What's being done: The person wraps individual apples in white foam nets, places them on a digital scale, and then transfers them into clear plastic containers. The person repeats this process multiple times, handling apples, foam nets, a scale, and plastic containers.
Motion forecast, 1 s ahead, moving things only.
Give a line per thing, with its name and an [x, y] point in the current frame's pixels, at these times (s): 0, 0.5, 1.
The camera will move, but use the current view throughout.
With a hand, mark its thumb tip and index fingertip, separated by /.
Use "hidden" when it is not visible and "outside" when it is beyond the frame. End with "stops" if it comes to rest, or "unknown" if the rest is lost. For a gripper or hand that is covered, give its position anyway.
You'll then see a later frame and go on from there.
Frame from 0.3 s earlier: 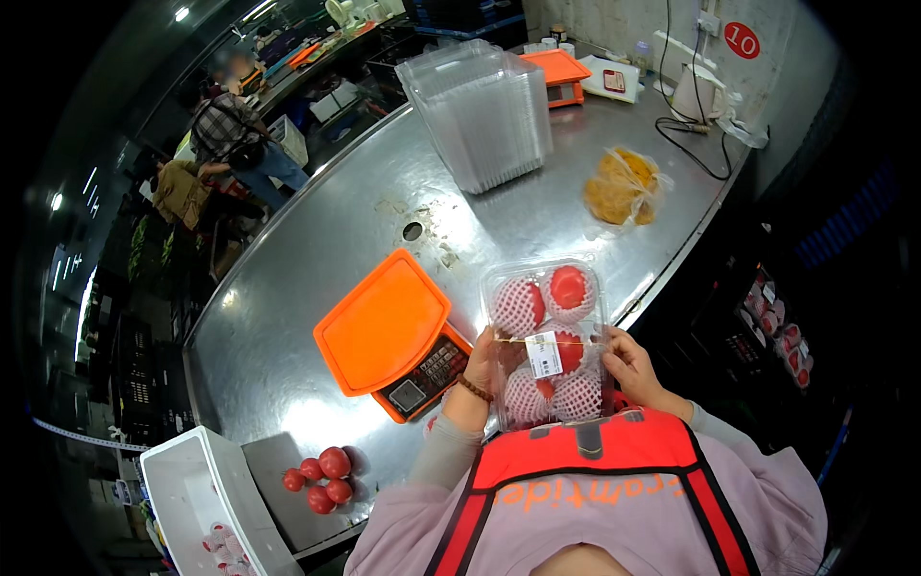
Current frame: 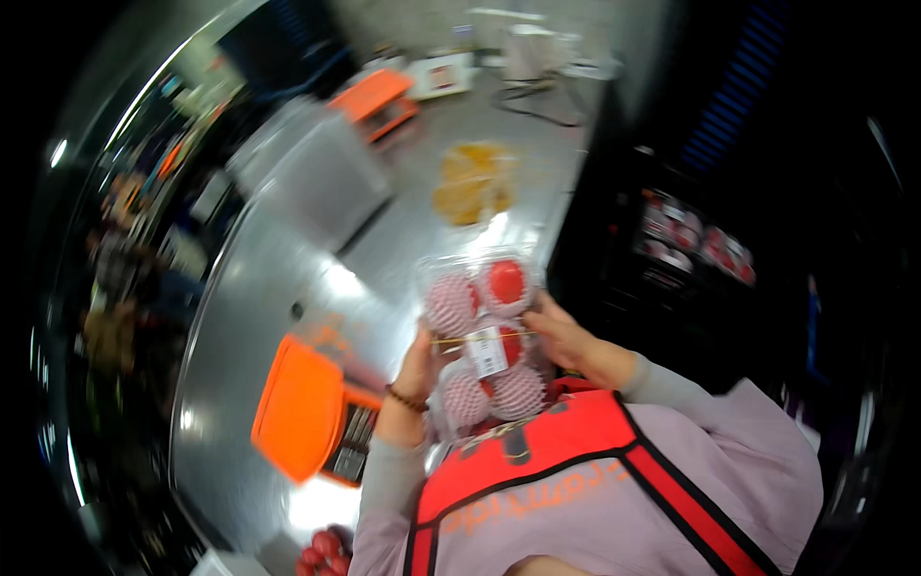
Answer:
clear plastic container of net-wrapped apples: [484, 346] [653, 254] [730, 306]
left hand: [421, 322]/[456, 312] [598, 244]/[593, 238] [571, 227]/[564, 224]
right hand: [527, 317]/[517, 285] [683, 266]/[663, 258] [746, 307]/[737, 302]

